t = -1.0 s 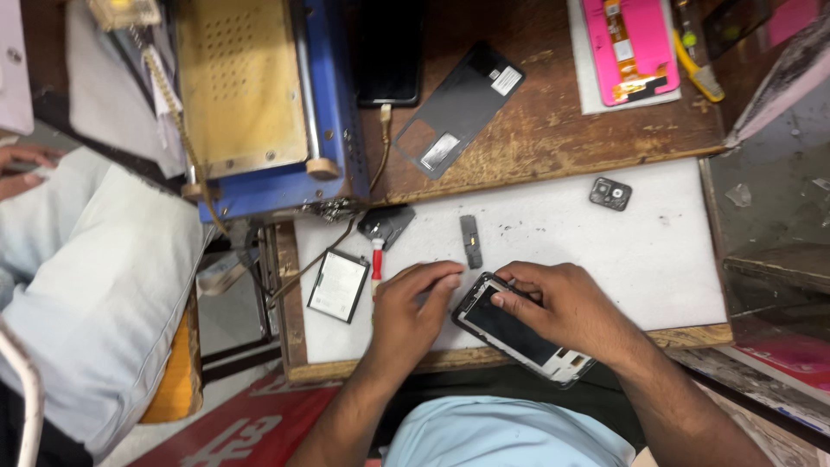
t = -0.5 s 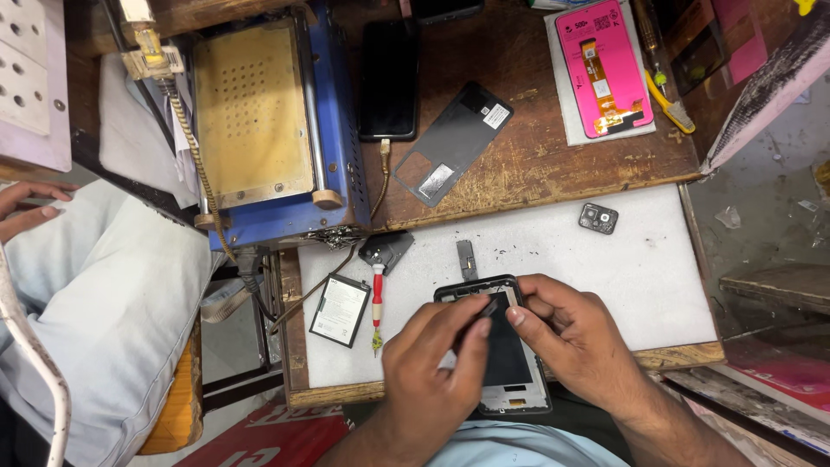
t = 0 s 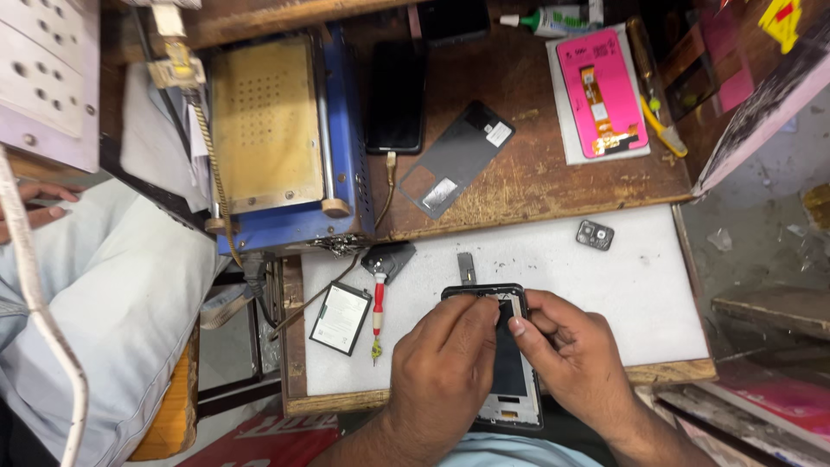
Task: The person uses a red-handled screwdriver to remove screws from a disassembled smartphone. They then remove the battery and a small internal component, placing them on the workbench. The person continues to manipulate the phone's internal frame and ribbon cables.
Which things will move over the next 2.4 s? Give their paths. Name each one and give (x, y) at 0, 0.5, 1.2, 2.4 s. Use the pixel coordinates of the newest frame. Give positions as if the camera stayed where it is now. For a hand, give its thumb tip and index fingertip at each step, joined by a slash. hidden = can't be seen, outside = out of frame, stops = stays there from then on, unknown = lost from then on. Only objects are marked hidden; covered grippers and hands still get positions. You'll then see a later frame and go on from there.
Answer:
left hand: (490, 324)/(488, 300) (483, 322)/(482, 300) (513, 314)/(505, 301) (516, 307)/(506, 308)

